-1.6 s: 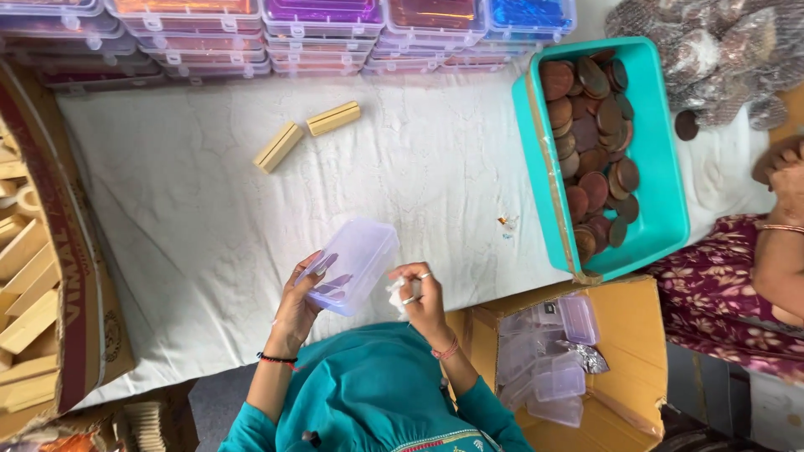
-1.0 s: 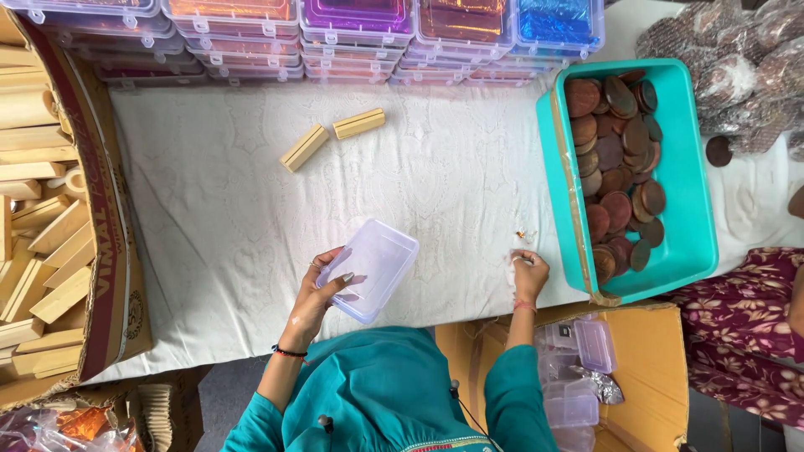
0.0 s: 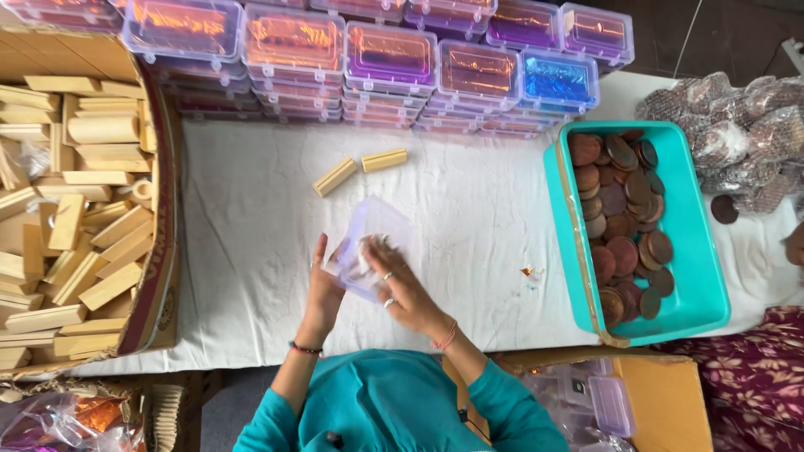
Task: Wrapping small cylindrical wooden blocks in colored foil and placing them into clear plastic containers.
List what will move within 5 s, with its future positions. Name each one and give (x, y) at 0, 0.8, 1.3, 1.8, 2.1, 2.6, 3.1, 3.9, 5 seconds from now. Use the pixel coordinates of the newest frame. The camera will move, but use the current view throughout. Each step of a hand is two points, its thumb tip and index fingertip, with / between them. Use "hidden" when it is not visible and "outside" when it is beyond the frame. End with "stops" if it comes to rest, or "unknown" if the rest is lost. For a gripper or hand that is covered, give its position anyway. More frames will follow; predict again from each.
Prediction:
clear plastic hinged container: (371, 247) (351, 178) (353, 183) (348, 179) (346, 180) (334, 176) (350, 180) (369, 183) (372, 214)
white wiping cloth: (371, 254) (354, 236) (352, 239) (382, 215) (408, 224) (432, 222) (446, 173) (364, 212) (377, 190)
left hand: (337, 272)/(333, 237) (306, 185)/(354, 162) (311, 192)/(356, 177) (303, 188)/(341, 162) (299, 185)/(347, 163) (293, 187)/(333, 161) (309, 187)/(349, 167) (329, 189)/(373, 182) (348, 204)/(378, 203)
right hand: (379, 283)/(371, 248) (348, 279)/(336, 229) (346, 256)/(341, 209) (387, 223)/(380, 200) (421, 206)/(421, 199) (455, 198)/(456, 193) (461, 171)/(457, 160) (362, 229)/(346, 215) (389, 181)/(410, 143)

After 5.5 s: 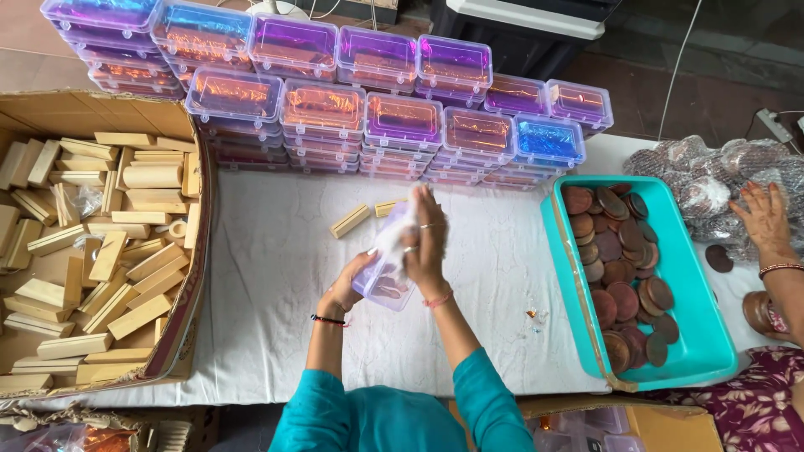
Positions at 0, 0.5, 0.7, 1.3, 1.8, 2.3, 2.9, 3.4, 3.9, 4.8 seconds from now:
clear plastic hinged container: (388, 260) (401, 253) (400, 252) (398, 240) (386, 256) (382, 233) (425, 250) (422, 237) (404, 251) (404, 283)
white wiping cloth: (397, 234) (425, 243) (422, 249) (427, 266) (429, 255) (399, 265) (469, 240) (417, 275) (444, 260) (467, 265)
left hand: (368, 251)/(394, 252) (377, 249)/(391, 251) (371, 248)/(387, 249) (359, 254)/(381, 232) (356, 242)/(361, 237) (359, 251)/(373, 242) (396, 249)/(411, 248) (389, 250)/(404, 250) (371, 243)/(378, 237) (371, 275)/(377, 231)
right hand: (408, 228)/(418, 193) (427, 245)/(439, 225) (424, 253)/(435, 233) (432, 255)/(413, 245) (442, 248)/(432, 238) (396, 283)/(407, 255) (485, 232)/(471, 206) (430, 257)/(435, 243) (441, 256)/(457, 225) (470, 242)/(469, 241)

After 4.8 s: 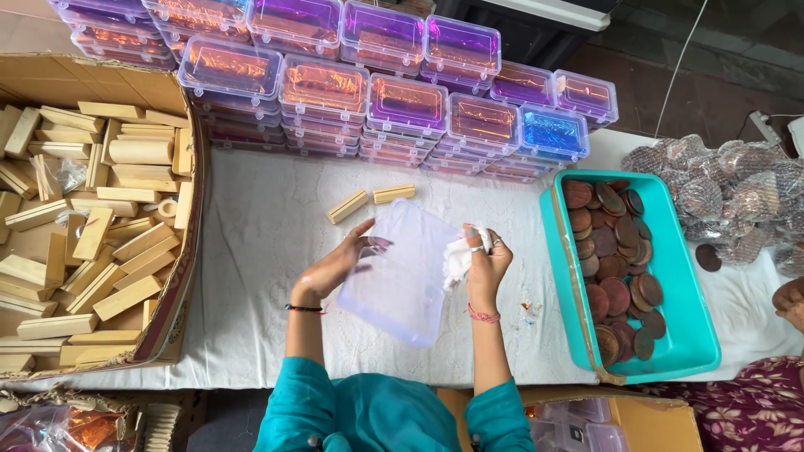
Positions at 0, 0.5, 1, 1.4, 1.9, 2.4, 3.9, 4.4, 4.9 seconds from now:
clear plastic hinged container: (400, 272) (404, 268) (402, 266) (400, 270) (398, 259) (385, 243) (387, 234) (378, 230) (390, 231)
white wiping cloth: (462, 255) (467, 236) (431, 216) (400, 217) (432, 215) (424, 226) (370, 264) (397, 257) (374, 287)
left hand: (366, 264)/(372, 219) (381, 233)/(394, 251) (381, 232)/(398, 248) (384, 232)/(396, 246) (378, 228)/(396, 243) (346, 217)/(372, 228) (339, 220)/(365, 226) (340, 216)/(361, 218) (346, 221)/(369, 222)
right hand: (467, 233)/(464, 231) (486, 226)/(496, 220) (418, 243)/(421, 214) (408, 231)/(404, 212) (425, 230)/(426, 206) (429, 246)/(422, 234) (384, 263)/(373, 249) (395, 268)/(395, 249) (373, 285)/(365, 286)

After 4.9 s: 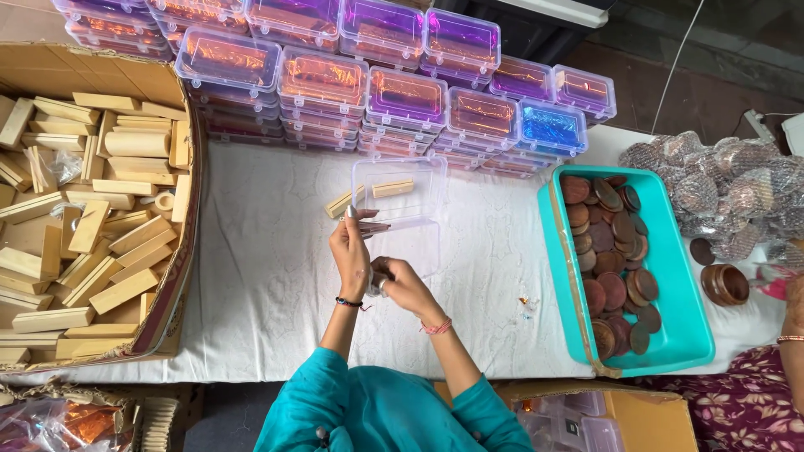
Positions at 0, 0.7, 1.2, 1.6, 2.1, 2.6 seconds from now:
clear plastic hinged container: (397, 223) (384, 224) (283, 253) (282, 248) (264, 260) (264, 260)
white wiping cloth: (377, 280) (363, 285) (434, 333) (408, 328) (405, 313) (405, 302)
left hand: (351, 213)/(374, 214) (334, 211)/(358, 217) (206, 258)/(235, 250) (248, 275)/(235, 269) (247, 325)/(237, 339) (265, 307)/(294, 300)
right hand: (376, 278)/(368, 278) (369, 297)/(367, 291) (443, 329)/(440, 326) (416, 321)/(412, 324) (410, 306)/(410, 308) (409, 296)/(409, 291)

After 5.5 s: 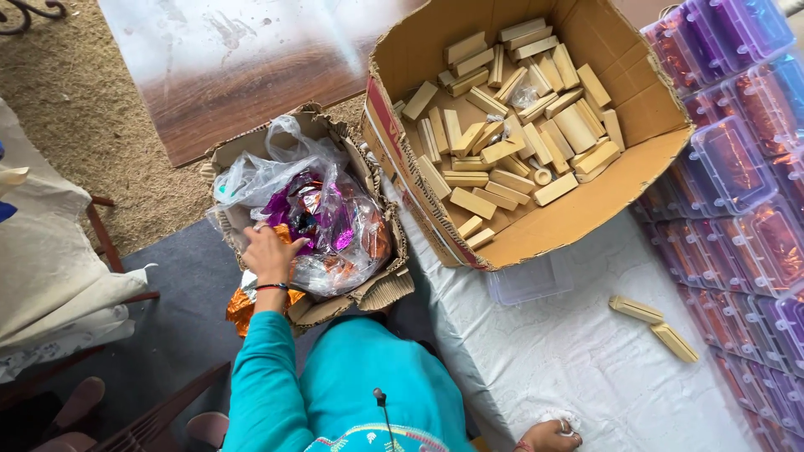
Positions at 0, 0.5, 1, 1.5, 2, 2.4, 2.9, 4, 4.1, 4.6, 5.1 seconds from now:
white wiping cloth: hidden hidden hidden (561, 424) (549, 414) (544, 409) (547, 417) (546, 415) (547, 415) (469, 334) hidden
orange foil sheet: (258, 289) (259, 287) (258, 286) (247, 290) (261, 295) (263, 292) (279, 280) (263, 235) (263, 220) (273, 254) (337, 229)
purple foil sheet with silver back: (297, 208) (297, 208) (297, 208) (256, 225) (278, 210) (263, 208) (282, 199) (231, 190) (300, 202) (335, 229) (384, 270)
left hand: (301, 240)/(267, 235) (277, 223)/(267, 221) (283, 230)/(256, 229) (231, 235)/(231, 233) (231, 226)/(240, 223) (242, 225)/(233, 228) (309, 219)/(294, 210) (235, 215)/(234, 211) (285, 218)/(286, 209) (347, 278)/(355, 267) (347, 280)/(331, 255)

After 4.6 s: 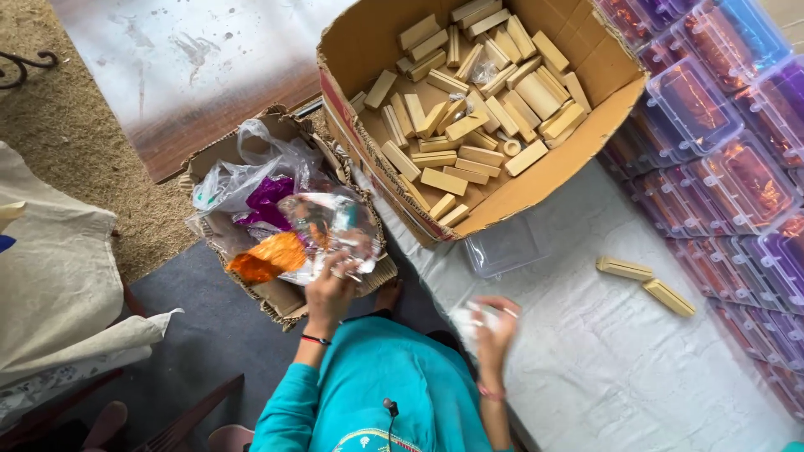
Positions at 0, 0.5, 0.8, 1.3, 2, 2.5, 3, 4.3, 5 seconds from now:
white wiping cloth: (472, 321) hidden hidden hidden hidden hidden hidden (546, 417) (590, 450)
orange foil sheet: (270, 257) (331, 228) (342, 239) (363, 235) (279, 253) (286, 257) (339, 312) (434, 313) (461, 347)
purple foil sheet with silver back: (332, 230) (382, 266) (391, 278) (423, 273) (465, 310) (470, 305) (505, 321) (514, 384) (541, 388)
left hand: (346, 276)/(352, 264) (345, 276)/(327, 254) (371, 279)/(364, 264) (356, 271)/(352, 259) (267, 246)/(252, 232) (302, 236)/(268, 214) (321, 248)/(342, 235) (487, 396)/(521, 345) (520, 360)/(522, 365)
right hand: (479, 312)/(488, 302) (404, 269)/(398, 267) (393, 278)/(393, 270) (428, 276)/(422, 273) (497, 319)/(493, 318) (503, 320)/(499, 321) (540, 359)/(535, 356) (543, 401)/(546, 397) (591, 433)/(602, 434)

